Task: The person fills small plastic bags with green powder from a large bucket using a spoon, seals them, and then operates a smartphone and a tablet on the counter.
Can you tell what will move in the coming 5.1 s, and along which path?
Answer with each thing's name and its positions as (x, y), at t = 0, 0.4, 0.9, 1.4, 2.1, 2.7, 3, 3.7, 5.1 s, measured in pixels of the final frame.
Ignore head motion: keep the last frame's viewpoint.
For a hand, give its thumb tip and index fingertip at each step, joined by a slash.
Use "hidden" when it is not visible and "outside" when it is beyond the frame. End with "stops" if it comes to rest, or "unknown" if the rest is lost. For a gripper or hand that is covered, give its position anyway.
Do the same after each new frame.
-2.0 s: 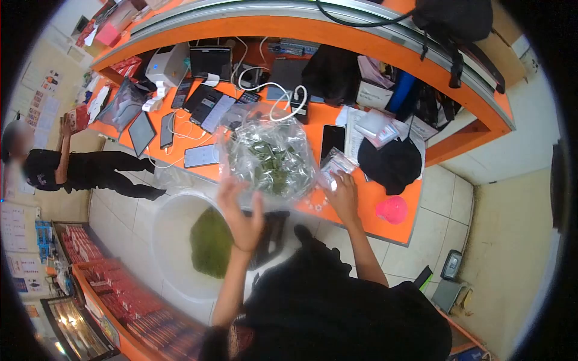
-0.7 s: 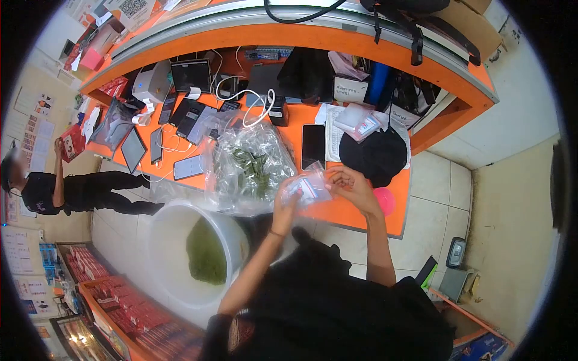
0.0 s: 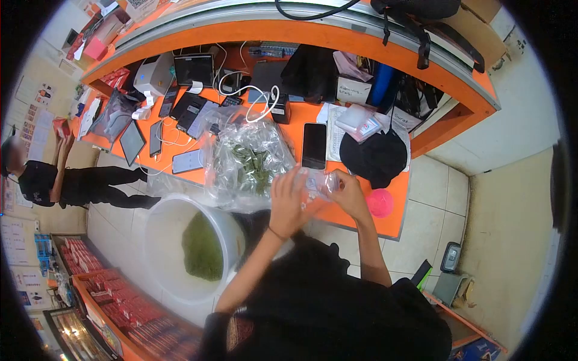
stack of small empty zip bags: hidden hidden (355, 173) (297, 193) (169, 273) (174, 288) (170, 281) (177, 282) (151, 293)
long dark spoon: hidden hidden hidden hidden hidden (180, 314) hidden hidden (180, 280)
small clear zip bag: hidden hidden hidden hidden (189, 251) (178, 280) (167, 269) (180, 273) (148, 283)
left hand: (317, 195)/(299, 166) (314, 199)/(316, 170) (324, 195)/(323, 167) (314, 193)/(313, 169) (172, 262)/(168, 255) (176, 285)/(180, 283) (170, 276)/(168, 277) (186, 280)/(167, 265) (150, 282)/(140, 277)
right hand: (319, 188)/(324, 177) (324, 190)/(322, 181) (359, 171)/(365, 162) (304, 199)/(299, 179) (193, 251)/(193, 250) (175, 287)/(177, 286) (178, 278)/(176, 273) (182, 267)/(178, 257) (174, 273)/(177, 272)

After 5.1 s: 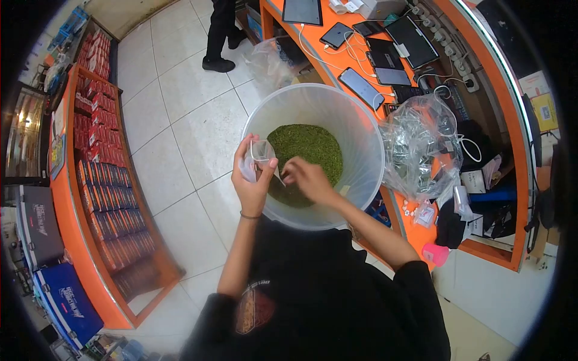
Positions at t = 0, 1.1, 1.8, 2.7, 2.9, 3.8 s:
stack of small empty zip bags: (249, 168) (299, 167) (292, 176) (308, 179) (307, 179) hidden
long dark spoon: (282, 180) (381, 180) (337, 167) (345, 173) (343, 179) hidden
small clear zip bag: (262, 153) (312, 160) (320, 178) (331, 184) (329, 188) hidden
left hand: (275, 156)/(250, 134) (320, 168)/(296, 129) (315, 177)/(309, 170) (327, 172)/(324, 170) (326, 175)/(324, 173) (398, 161)/(403, 141)
right hand: (287, 168)/(287, 169) (389, 214)/(391, 205) (334, 174)/(332, 172) (340, 182)/(343, 179) (339, 183)/(342, 181) (333, 189)/(335, 177)

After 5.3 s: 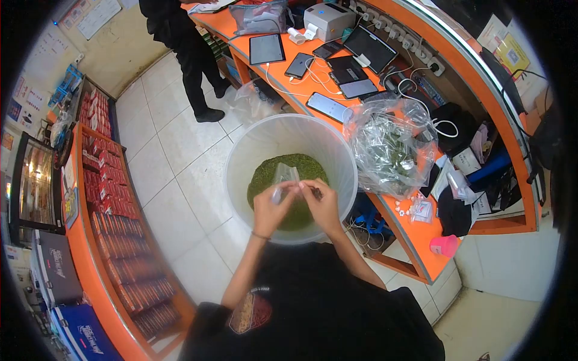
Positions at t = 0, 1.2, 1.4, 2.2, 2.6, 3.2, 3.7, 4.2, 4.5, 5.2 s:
stack of small empty zip bags: (277, 194) (276, 197) (278, 199) (244, 193) (239, 193) (267, 183) (266, 189) (265, 199) (265, 198) (275, 200)
long dark spoon: (315, 191) (301, 198) (309, 189) (295, 180) (284, 197) (299, 178) (300, 182) (301, 185) (305, 186) (314, 195)
small clear zip bag: (287, 176) (277, 181) (290, 191) (254, 182) (249, 181) (275, 177) (276, 181) (291, 199) (292, 195) (298, 207)
left hand: (294, 186)/(291, 181) (288, 193)/(279, 193) (289, 193)/(283, 179) (264, 185)/(242, 163) (261, 184)/(240, 164) (283, 181)/(265, 160) (284, 188)/(266, 166) (286, 196)/(281, 188) (284, 187)/(283, 186) (296, 192)/(295, 190)
right hand: (301, 183)/(301, 181) (290, 194)/(296, 181) (300, 186)/(306, 171) (280, 194)/(280, 193) (293, 177)/(288, 185) (319, 198)/(317, 190) (318, 210)/(316, 205) (298, 192)/(301, 189) (303, 190)/(304, 189) (302, 194)/(305, 192)

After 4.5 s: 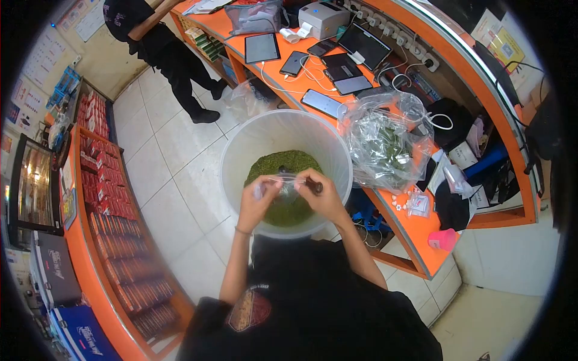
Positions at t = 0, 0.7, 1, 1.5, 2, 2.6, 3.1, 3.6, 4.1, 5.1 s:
stack of small empty zip bags: (259, 190) (269, 193) (252, 186) (327, 148) (281, 182) (265, 179) (273, 189) (265, 185) (259, 187) (242, 176)
long dark spoon: (299, 178) (308, 187) (307, 190) (309, 187) (312, 183) (313, 185) (308, 187) (301, 184) (291, 179) (315, 162)
small clear zip bag: (286, 187) (293, 199) (283, 189) (354, 133) hidden hidden hidden hidden hidden hidden
small clear zip bag: hidden hidden hidden hidden hidden (288, 180) (287, 178) (279, 174) (270, 178) (252, 166)
left hand: (278, 179)/(278, 178) (290, 185)/(290, 183) (271, 175)/(271, 175) (342, 147)/(337, 126) (286, 164)/(295, 157) (287, 179)/(288, 173) (286, 180)/(285, 182) (277, 182)/(271, 181) (280, 186)/(266, 161) (261, 167)/(240, 149)
right hand: (297, 182)/(298, 181) (296, 186)/(299, 184) (298, 190)/(300, 186) (298, 183)/(301, 183) (298, 179)/(298, 178) (299, 180)/(299, 180) (288, 185)/(290, 186) (292, 180)/(298, 168) (292, 166)/(291, 163) (341, 148)/(330, 152)

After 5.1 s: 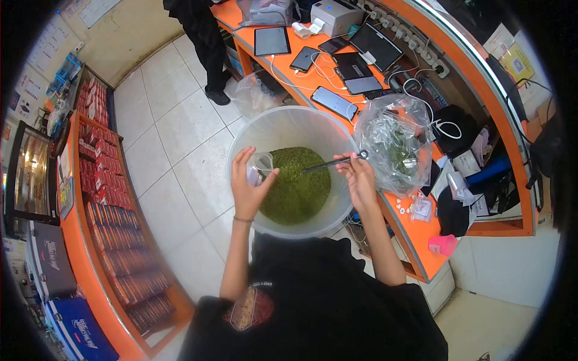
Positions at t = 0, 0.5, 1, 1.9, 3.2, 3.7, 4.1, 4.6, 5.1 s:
stack of small empty zip bags: (253, 174) (272, 169) (288, 181) (273, 180) (325, 162) (289, 180) (294, 189) (301, 201) (278, 185)
long dark spoon: (328, 163) (306, 171) (316, 161) (315, 168) (343, 178) (332, 183) (327, 189) (319, 197) (327, 174)
small clear zip bag: (264, 164) (284, 161) (296, 176) (301, 179) hidden hidden hidden hidden hidden
small clear zip bag: hidden hidden hidden hidden hidden (314, 172) (307, 174) (308, 189) (298, 176)
left hand: (273, 165)/(252, 145) (294, 169)/(268, 138) (304, 183)/(293, 154) (292, 169)/(290, 168) (341, 152)/(340, 145) (298, 170)/(298, 160) (308, 182)/(303, 180) (309, 200)/(301, 197) (291, 180)/(284, 175)
right hand: (355, 151)/(343, 154) (314, 197)/(314, 188) (303, 170)/(305, 168) (314, 176)/(316, 177) (331, 171)/(331, 169) (323, 174)/(322, 174) (316, 180)/(318, 178) (309, 192)/(312, 192) (309, 184)/(313, 183)

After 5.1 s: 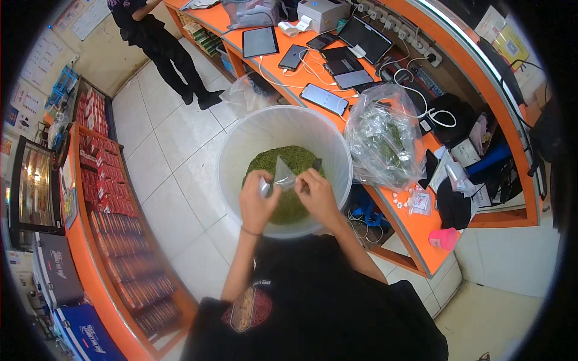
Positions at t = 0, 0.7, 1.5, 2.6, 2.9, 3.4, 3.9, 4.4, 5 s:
stack of small empty zip bags: (264, 186) (263, 194) (235, 188) (256, 179) (272, 183) (262, 184) (268, 188) (231, 180) (282, 181)
long dark spoon: (312, 171) (291, 186) (272, 190) (293, 179) (298, 176) (304, 177) (298, 175) (308, 182) (310, 183)
small clear zip bag: (284, 175) (272, 188) (242, 174) (265, 168) (279, 176) (284, 189) (288, 191) (253, 172) hidden
left hand: (276, 180)/(269, 175) (281, 199)/(270, 174) (257, 178)/(230, 160) (278, 174)/(242, 145) (292, 185)/(268, 150) (279, 179)/(278, 177) (285, 178)/(284, 178) (245, 168)/(244, 167) (292, 165)/(296, 154)
right hand: (295, 182)/(299, 182) (279, 189)/(284, 183) (272, 170)/(271, 179) (304, 203)/(304, 198) (288, 175)/(291, 169) (290, 180)/(292, 178) (294, 181)/(296, 179) (303, 185)/(305, 183) (295, 181)/(296, 181)

